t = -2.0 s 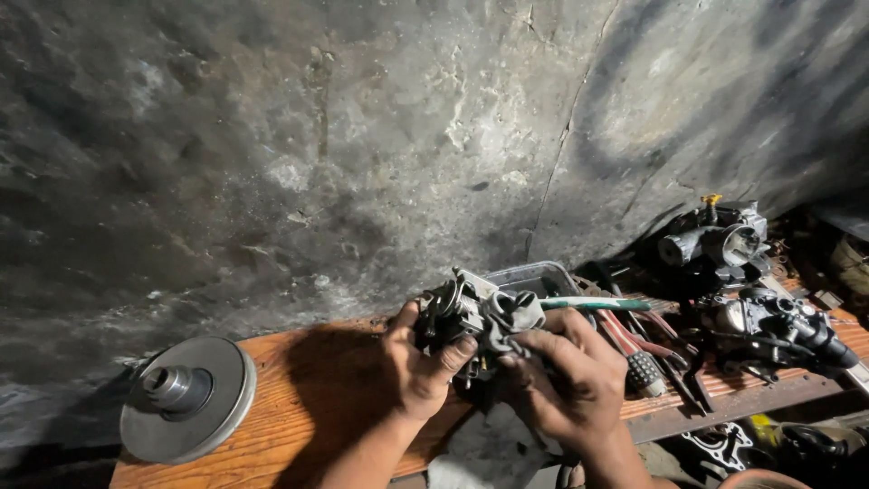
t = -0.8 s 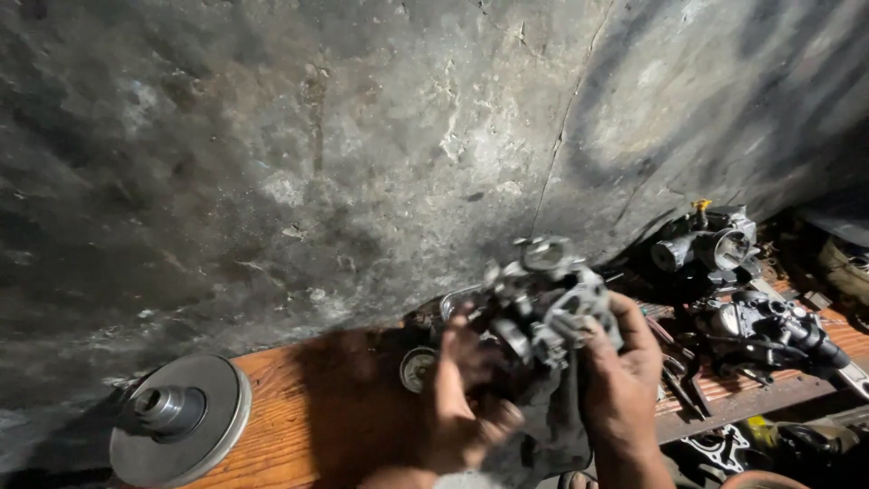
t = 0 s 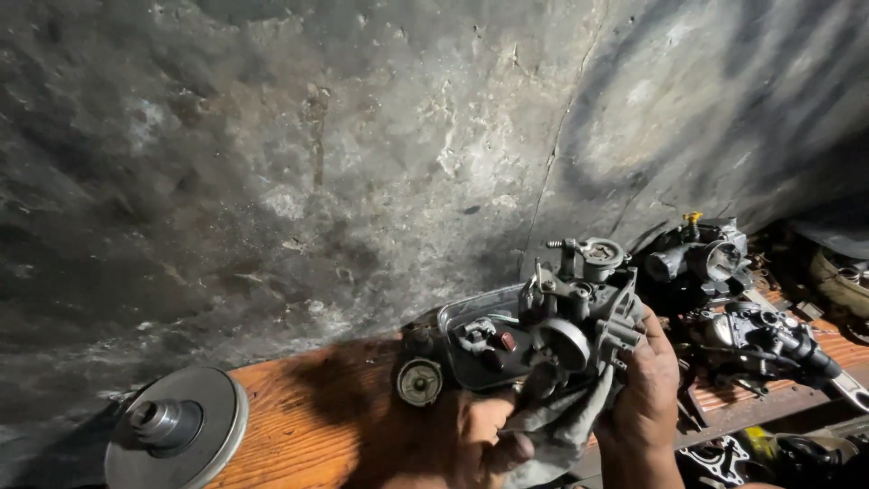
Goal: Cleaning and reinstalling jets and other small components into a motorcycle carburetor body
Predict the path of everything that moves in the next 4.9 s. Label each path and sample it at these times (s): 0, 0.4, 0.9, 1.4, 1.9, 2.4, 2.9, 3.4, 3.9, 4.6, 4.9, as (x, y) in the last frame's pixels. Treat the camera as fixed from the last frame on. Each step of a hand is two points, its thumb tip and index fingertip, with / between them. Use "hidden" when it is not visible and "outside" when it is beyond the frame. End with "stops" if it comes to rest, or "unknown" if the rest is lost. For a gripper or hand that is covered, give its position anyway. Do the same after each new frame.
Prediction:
silver carburetor body: (580, 310) (596, 314) (559, 360) (537, 397) (506, 370) (466, 330) (455, 332) (453, 330) (465, 332) (482, 354) (477, 348)
dirty gray rag: (563, 414) (565, 413) (554, 431) (570, 361) (563, 410) (510, 414) (499, 417) (508, 412) (506, 412) (528, 420) (520, 421)
left hand: (538, 445)/(524, 429) (517, 415)/(525, 393) (478, 389)/(461, 311) (519, 456)/(508, 333) (501, 409)/(487, 323) (465, 361)/(447, 301) (456, 358)/(432, 305) (452, 353)/(436, 308) (467, 359)/(442, 309) (479, 384)/(458, 316) (472, 371)/(458, 313)
right hand: (632, 335)/(621, 300) (645, 340)/(631, 301) (612, 350)/(594, 317) (565, 373)/(558, 353) (588, 327)/(576, 318) (535, 387)/(527, 362) (506, 389)/(489, 357) (524, 365)/(534, 347) (501, 373)/(518, 348) (542, 348)/(541, 332) (526, 361)/(520, 337)

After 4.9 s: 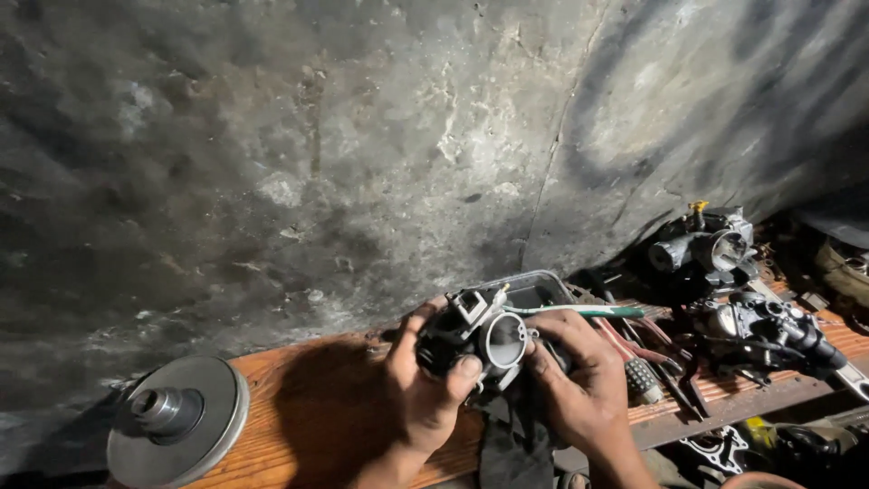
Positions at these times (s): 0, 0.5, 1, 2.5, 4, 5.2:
silver carburetor body: (475, 341) (458, 328) (457, 329) (454, 320) (473, 360) (460, 361)
dirty gray rag: (520, 414) (511, 402) (532, 398) (525, 391) (561, 392) (520, 422)
left hand: (470, 365)/(456, 306) (464, 353)/(434, 296) (450, 355)/(439, 297) (447, 354)/(428, 293) (450, 386)/(440, 329) (395, 359)/(438, 334)
right hand: (526, 354)/(520, 329) (487, 381)/(506, 346) (550, 350)/(568, 315) (545, 376)/(555, 349) (613, 366)/(610, 333) (530, 394)/(503, 381)

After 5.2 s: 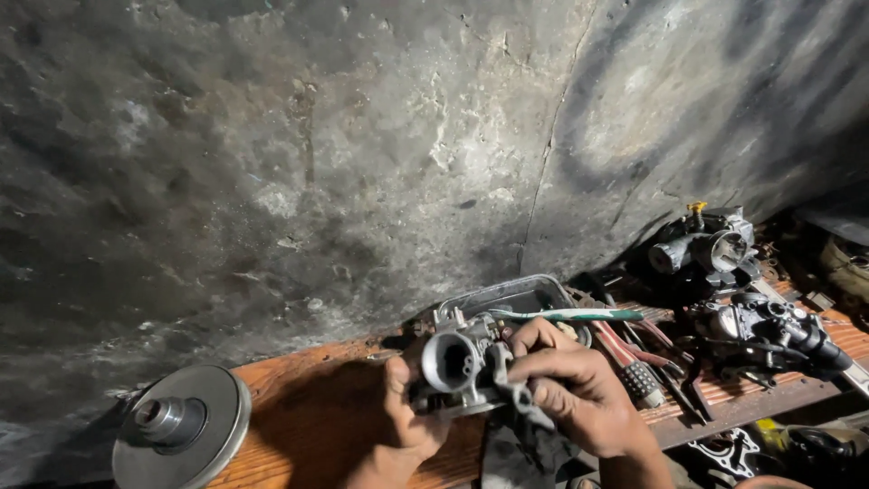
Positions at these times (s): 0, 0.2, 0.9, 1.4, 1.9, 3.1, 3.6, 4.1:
silver carburetor body: (462, 364) (462, 359) (462, 362) (470, 386) (482, 392) (481, 387) (478, 401) hidden
dirty gray rag: (519, 424) (519, 432) (538, 406) (544, 400) (528, 465) (526, 443) (546, 413) (547, 414)
left hand: (397, 362)/(439, 337) (404, 340)/(450, 334) (406, 371)/(456, 316) (449, 422)/(461, 330) (477, 442)/(466, 339) (439, 405)/(477, 336) outside/(455, 465) unknown
right hand: (528, 396)/(502, 383) (510, 399)/(498, 380) (551, 374)/(538, 354) (542, 365)/(529, 349) (524, 373)/(512, 363) (522, 366)/(517, 350) (530, 363)/(530, 351) (535, 355)/(533, 345)

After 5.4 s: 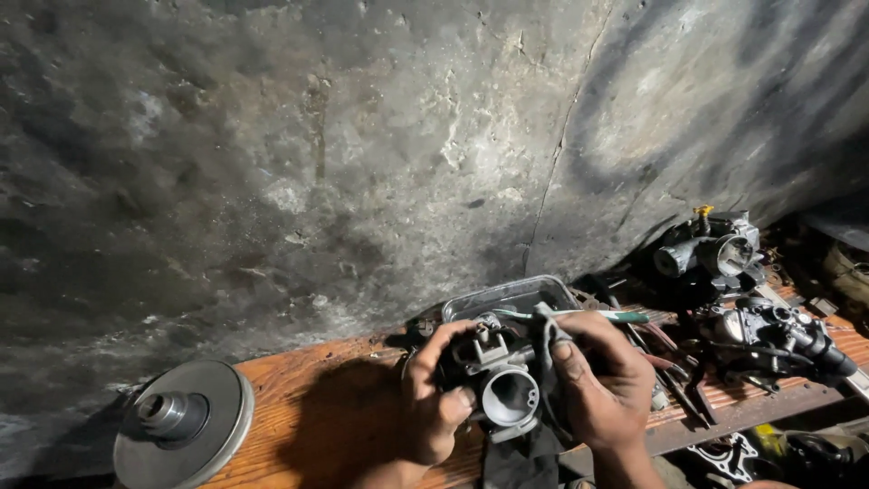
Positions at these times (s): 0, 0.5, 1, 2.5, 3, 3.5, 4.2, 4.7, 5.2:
silver carburetor body: (497, 379) (479, 372) (479, 373) (496, 374) (496, 372) (501, 373) (520, 407) (531, 447) (545, 434)
dirty gray rag: (546, 407) (517, 439) (523, 436) (534, 425) (567, 390) (558, 407) (556, 377) (550, 419) (602, 429)
left hand: (465, 401)/(480, 326) (443, 388)/(471, 333) (445, 392)/(440, 330) (486, 407)/(474, 323) (507, 416)/(476, 329) (510, 415)/(474, 329) (527, 431)/(497, 351) (533, 466)/(524, 399) (538, 468)/(520, 400)
right hand: (552, 354)/(557, 327) (522, 392)/(495, 345) (520, 391)/(509, 363) (547, 341)/(539, 328) (578, 334)/(590, 309) (553, 358)/(547, 341) (562, 360)/(556, 346) (528, 425)/(545, 412) (571, 381)/(583, 379)

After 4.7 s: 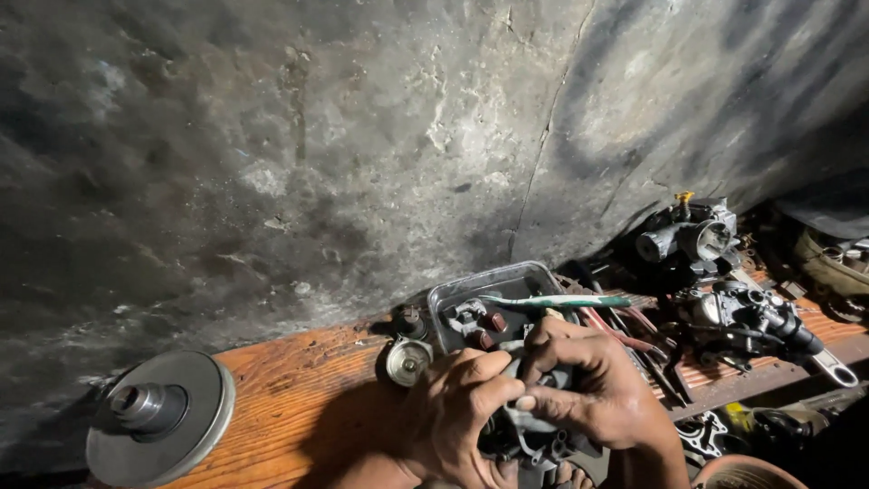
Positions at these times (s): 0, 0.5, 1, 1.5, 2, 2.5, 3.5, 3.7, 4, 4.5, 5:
silver carburetor body: (523, 428) (536, 414) (545, 422) (536, 415) (465, 340) (456, 326) (465, 312) (462, 310) (463, 314) (465, 313) (480, 323)
dirty gray rag: (540, 401) (591, 410) (574, 371) (576, 383) (533, 392) (504, 408) (511, 406) stops
left hand: (525, 446)/(516, 381) (529, 448)/(513, 382) (544, 453)/(521, 391) (540, 451)/(504, 382) (404, 359)/(447, 315) (410, 325)/(453, 318) (430, 345)/(454, 313) (433, 343)/(455, 309) (441, 347)/(455, 309) (440, 351)/(455, 310) (461, 364)/(468, 314)
right hand: (519, 407)/(536, 394) (561, 365)/(572, 363) (556, 362)/(547, 353) (560, 351)/(552, 352) (565, 323)/(561, 307) (508, 352)/(505, 333) (516, 351)/(524, 336) (520, 346)/(544, 314) (509, 348)/(512, 329) (519, 347)/(518, 331) (529, 335)/(532, 325)

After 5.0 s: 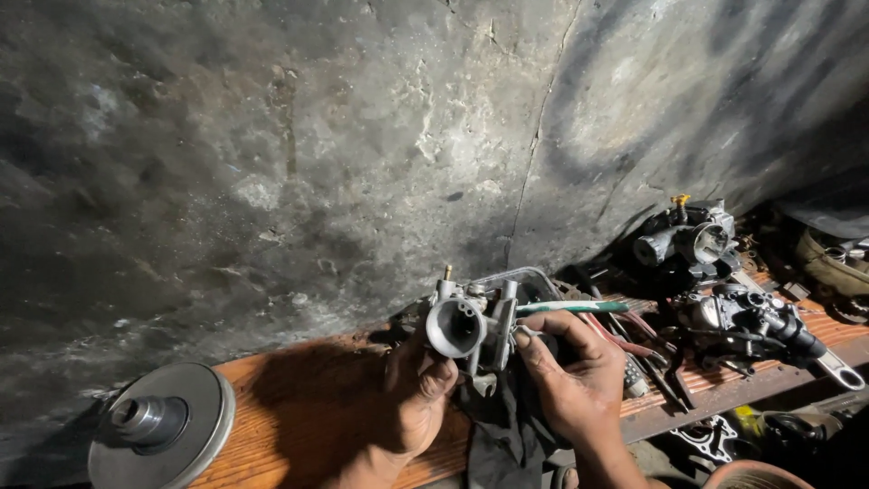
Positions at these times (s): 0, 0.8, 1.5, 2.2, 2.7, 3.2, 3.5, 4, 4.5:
silver carburetor body: (472, 330) (486, 332) (490, 329) (477, 318) (467, 314) (458, 313) (461, 310) (441, 308) (434, 304)
dirty gray rag: (508, 418) (508, 424) (509, 420) (495, 422) (494, 422) (520, 393) (480, 416) (474, 408) (501, 402)
left hand: (453, 371)/(461, 321) (468, 372)/(480, 328) (472, 366)/(482, 336) (452, 350)/(464, 335) (426, 344)/(447, 331) (421, 347)/(440, 328) (448, 352)/(445, 317) (434, 349)/(430, 317) (425, 349)/(427, 327)
right hand: (522, 341)/(525, 330) (541, 328)/(547, 315) (551, 343)/(552, 317) (510, 374)/(503, 363) (509, 374)/(495, 359) (560, 324)/(568, 309) (487, 379)/(487, 353) (483, 370)/(485, 346) (523, 351)/(526, 326)

